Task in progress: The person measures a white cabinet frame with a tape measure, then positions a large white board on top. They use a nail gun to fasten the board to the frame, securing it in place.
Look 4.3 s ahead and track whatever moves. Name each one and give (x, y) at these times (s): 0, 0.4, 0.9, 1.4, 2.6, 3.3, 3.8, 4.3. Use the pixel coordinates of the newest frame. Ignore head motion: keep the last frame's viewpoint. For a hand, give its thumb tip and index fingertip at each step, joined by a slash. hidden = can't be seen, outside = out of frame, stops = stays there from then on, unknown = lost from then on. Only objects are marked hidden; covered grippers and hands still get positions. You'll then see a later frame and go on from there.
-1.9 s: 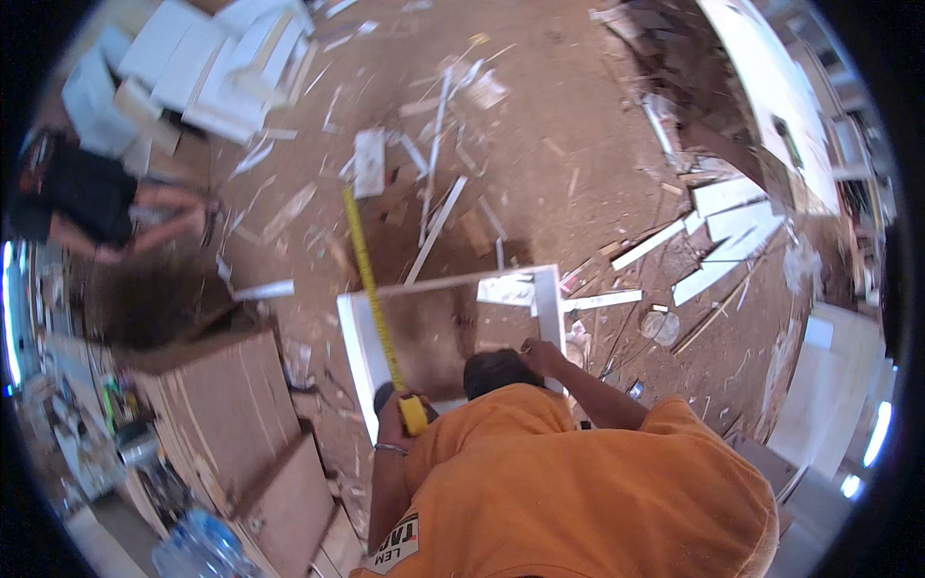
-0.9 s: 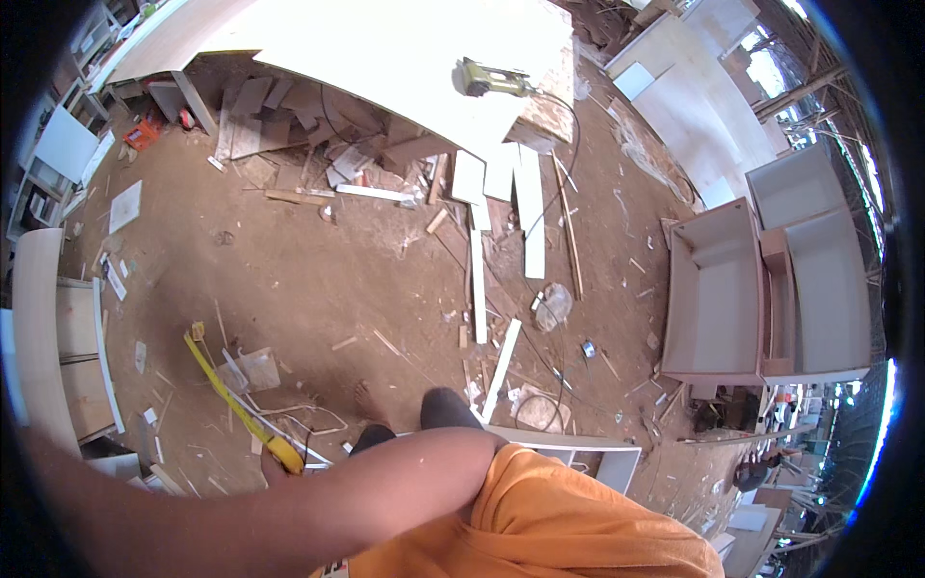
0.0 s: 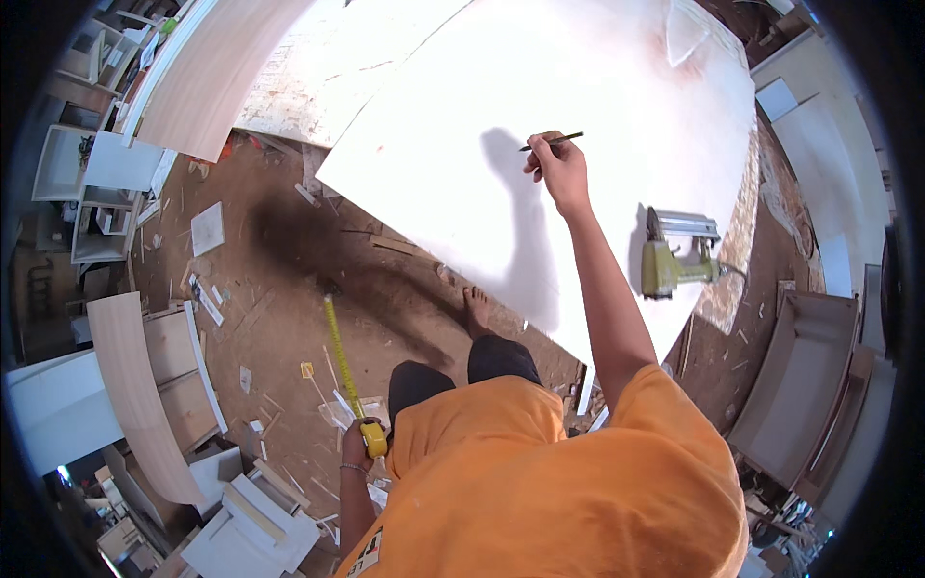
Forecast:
yellow tape measure: (373, 438) (371, 429) (355, 421) (328, 378) (298, 153) (278, 90) stops
black pencil: (552, 142) (532, 145) (531, 126) (524, 128) (351, 213) (325, 173) hidden hidden
green nail gun: (679, 260) (679, 260) (679, 260) (679, 260) (679, 260) (679, 260) (658, 258) (739, 268)
left hand: (360, 419)/(376, 420) (368, 414)/(374, 413) (354, 405)/(361, 404) (318, 360)/(330, 363) (291, 106)/(290, 109) (292, 177)/(307, 161) unknown
right hand: (532, 141)/(526, 141) (517, 145)/(516, 143) (522, 122)/(521, 128) (512, 127)/(508, 130) (342, 215)/(347, 209) (355, 176)/(369, 152) (682, 278)/(682, 254) (723, 293)/(736, 295)

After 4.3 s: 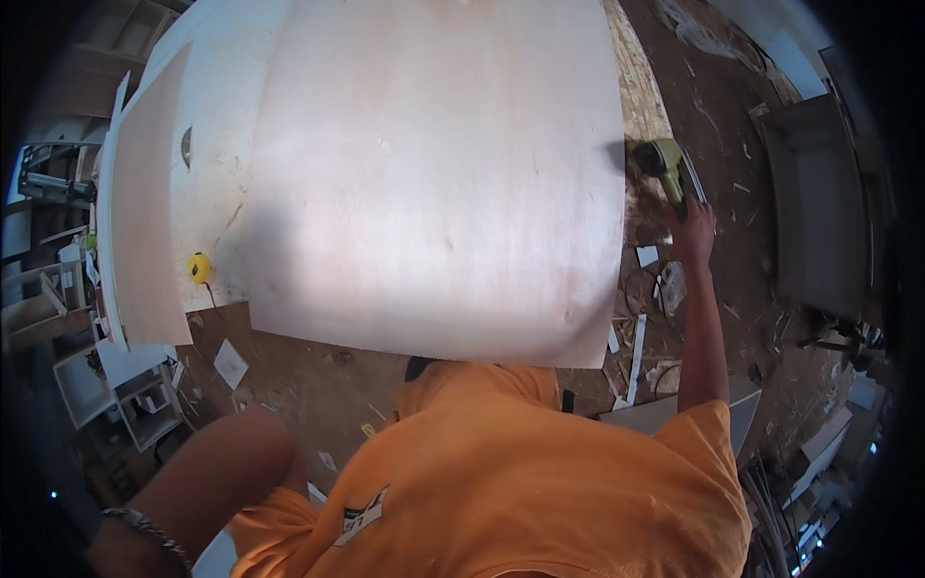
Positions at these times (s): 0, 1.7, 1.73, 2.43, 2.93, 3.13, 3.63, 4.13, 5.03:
large white plywood board: (441, 166) (416, 143) (420, 153) (453, 224) (564, 318) (623, 382) (648, 462) (662, 488) (669, 459)
green nail gun: (669, 171) (673, 202) (673, 202) (673, 202) (673, 202) (673, 202) (673, 202) hidden hidden
right hand: (665, 207)/(684, 198) (626, 261)/(624, 283) (632, 275)/(629, 297) (582, 426)/(586, 414) (604, 528)/(603, 513) (612, 551)/(611, 538) (621, 559)/(613, 555) (632, 559)/(626, 555) (637, 516)/(633, 517)

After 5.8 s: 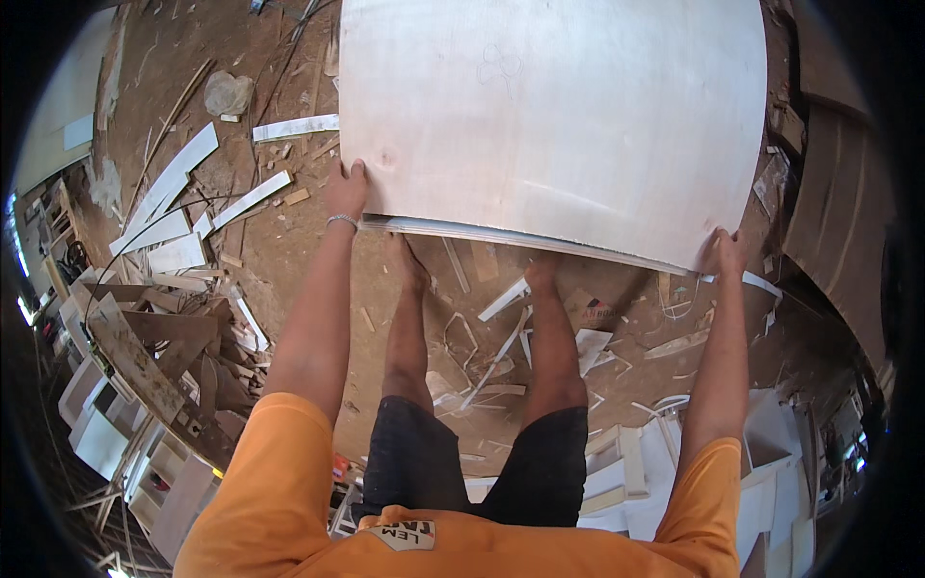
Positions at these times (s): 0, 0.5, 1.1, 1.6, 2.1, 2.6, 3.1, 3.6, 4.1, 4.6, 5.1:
large white plywood board: (549, 87) (540, 105) (553, 94) (548, 96) (544, 104) (542, 114) outside stops
green nail gun: (90, 370) (90, 370) (90, 370) (90, 370) (90, 370) (90, 370) (90, 370) (90, 370) (90, 370) (103, 357) (90, 356)
black air hose: (152, 224) (152, 224) (152, 224) (152, 224) (152, 224) (152, 224) (152, 224) (152, 224) (152, 224) (152, 224) (189, 262)
left hand: (358, 162)/(342, 163) (347, 188)/(335, 190) (352, 198)/(344, 204) (360, 205)/(348, 210) (358, 212)/(350, 215) (354, 212)/(351, 215) (386, 270)/(363, 260) (288, 401)/(292, 397) (293, 417)/(300, 411) (266, 415)/(272, 411) (219, 405)/(223, 399)
right hand: (718, 226)/(726, 230) (712, 243)/(721, 229) (704, 248)/(715, 247) (716, 258)/(722, 258) (717, 254)/(719, 256) (717, 254)/(722, 257) (606, 306)/(614, 298) (361, 320)/(362, 314) (106, 349)/(109, 340) (114, 344)/(109, 338) (104, 346)/(102, 337)

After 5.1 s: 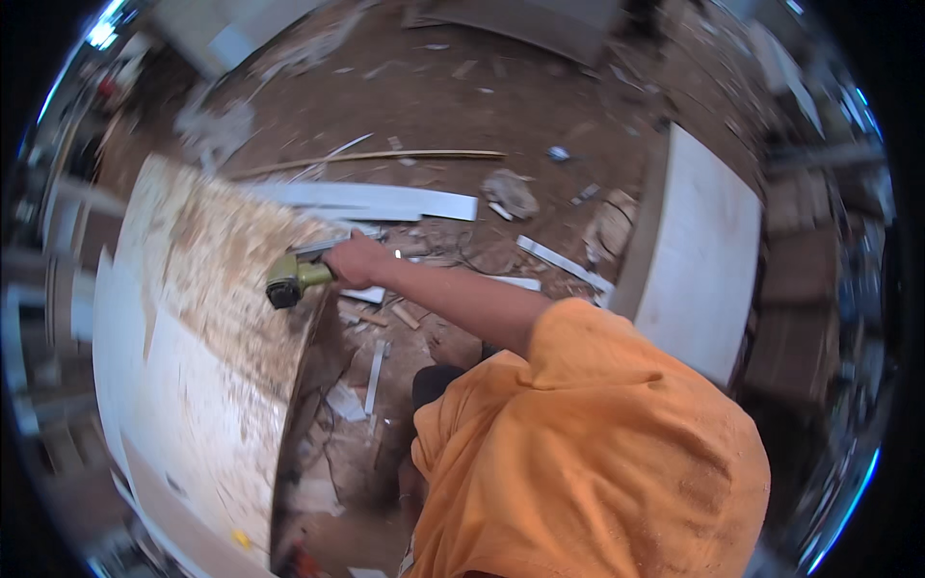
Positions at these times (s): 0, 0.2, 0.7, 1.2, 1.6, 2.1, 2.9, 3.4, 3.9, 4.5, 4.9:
green nail gun: (303, 272) (450, 278) (686, 458) (700, 539) (742, 498) (744, 444) (777, 417) (795, 405) (781, 418) (776, 471) (748, 473)
black air hose: (434, 290) (458, 322) (519, 400) (577, 363) (660, 414) (667, 424) (640, 327) (629, 285) (590, 392) (683, 366) (724, 396)
left hand: (409, 452)/(409, 447) (398, 454)/(396, 456) (547, 358)/(548, 373) (641, 168)/(643, 182) (803, 298)/(802, 309) (801, 369)/(802, 378) (559, 185)/(574, 181) (540, 126)/(549, 138) unknown
right hand: (339, 285)/(340, 272) (447, 323)/(450, 307) (680, 463)/(673, 465) (692, 544)/(686, 543) (733, 502)/(731, 503) (735, 445)/(734, 448) (778, 418)/(774, 421) (794, 408)/(790, 411) (782, 422)/(778, 423) (770, 469)/(765, 469) (745, 471)/(743, 473)

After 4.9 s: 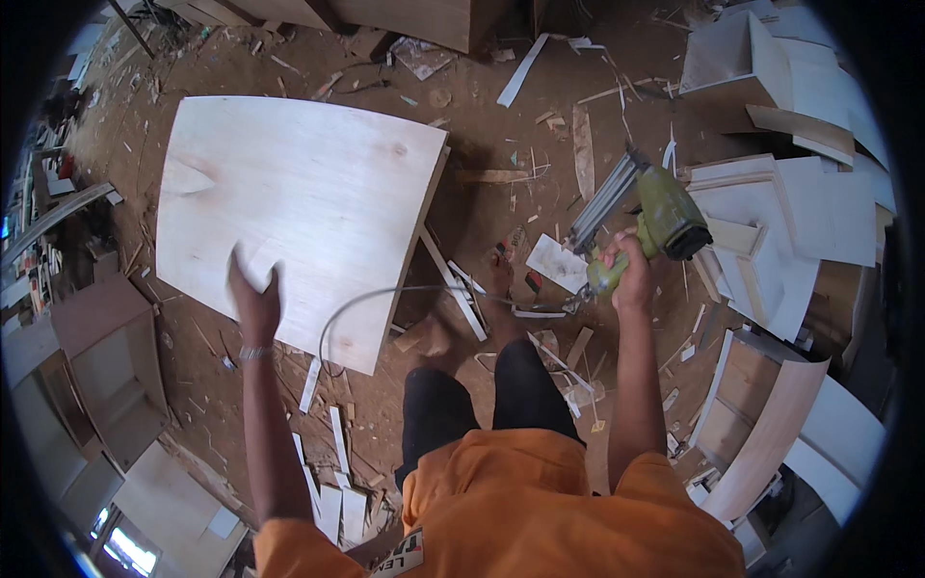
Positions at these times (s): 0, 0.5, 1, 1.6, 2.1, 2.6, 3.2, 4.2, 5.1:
large white plywood board: (289, 217) (293, 203) (319, 188) (340, 191) (322, 206) (322, 203) (368, 170) (390, 158) (391, 151)
green nail gun: (639, 224) (572, 172) (547, 110) (503, 127) (512, 128) stops
black air hose: (397, 289) (486, 248) (527, 186) (498, 227) (557, 161) stops
left hand: (276, 270)/(242, 250) (455, 154)/(438, 119) (450, 152)/(442, 129) (332, 256)/(311, 254) (326, 358)/(328, 365) (326, 363)/(329, 367) (394, 183)/(392, 163) (449, 144)/(447, 130) (447, 143)/(446, 128)
right hand: (623, 235)/(629, 237) (554, 185)/(558, 185) (538, 129)/(542, 134) (508, 132)/(512, 123) (415, 120)/(421, 112) (421, 123)/(422, 117) (464, 97)/(456, 101) (454, 107)/(448, 112) (454, 130)/(453, 131)

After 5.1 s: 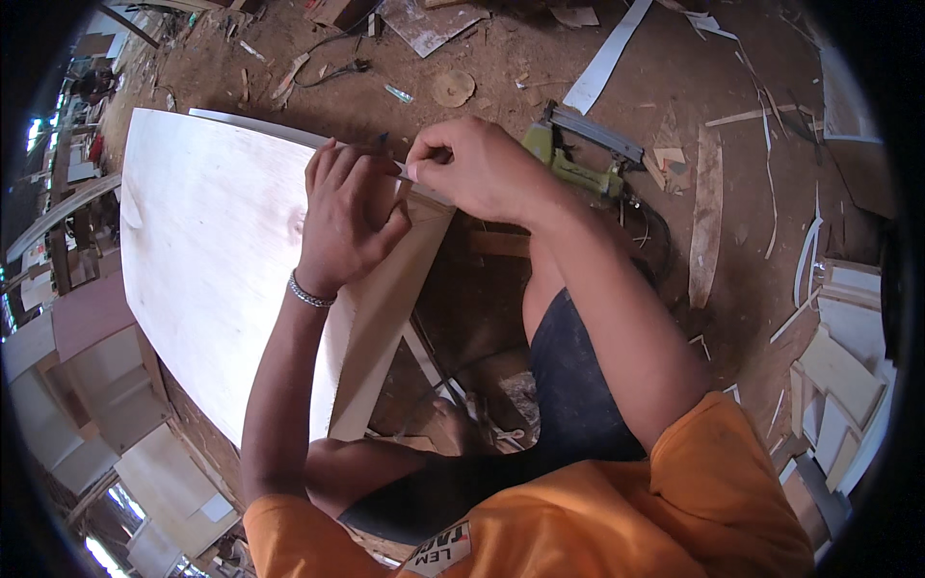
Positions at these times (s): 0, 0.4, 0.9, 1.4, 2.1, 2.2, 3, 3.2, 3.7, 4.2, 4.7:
large white plywood board: (224, 260) (212, 253) (232, 285) (225, 251) (223, 248) (223, 249) (239, 277) (242, 292) (244, 304) (251, 323) (251, 323)
green nail gun: (578, 156) (578, 156) (578, 156) (578, 156) (574, 158) (573, 156) (570, 102) (543, 24) (464, 74) (404, 126) (411, 107)
black air hose: (662, 238) (662, 238) (662, 238) (662, 238) (662, 238) (662, 238) (479, 353) (476, 329) (440, 348) (418, 368) (426, 364)
left hand: (399, 204)/(393, 166) (414, 204)/(396, 172) (416, 196)/(391, 156) (396, 207)/(390, 169) (398, 200)/(394, 180) (396, 201)/(393, 182) (405, 202)/(394, 166) (415, 196)/(394, 159) (393, 181)/(380, 126) (314, 170)/(319, 113) (306, 163)/(312, 112)
right hand: (413, 169)/(419, 170) (401, 186)/(420, 179) (415, 174)/(426, 172) (393, 187)/(415, 187) (592, 177)/(596, 173) (592, 184)/(596, 177) (565, 132)/(574, 113) (552, 83)/(560, 45) (506, 138)/(493, 71) (435, 172)/(430, 135) (445, 149)/(441, 110)

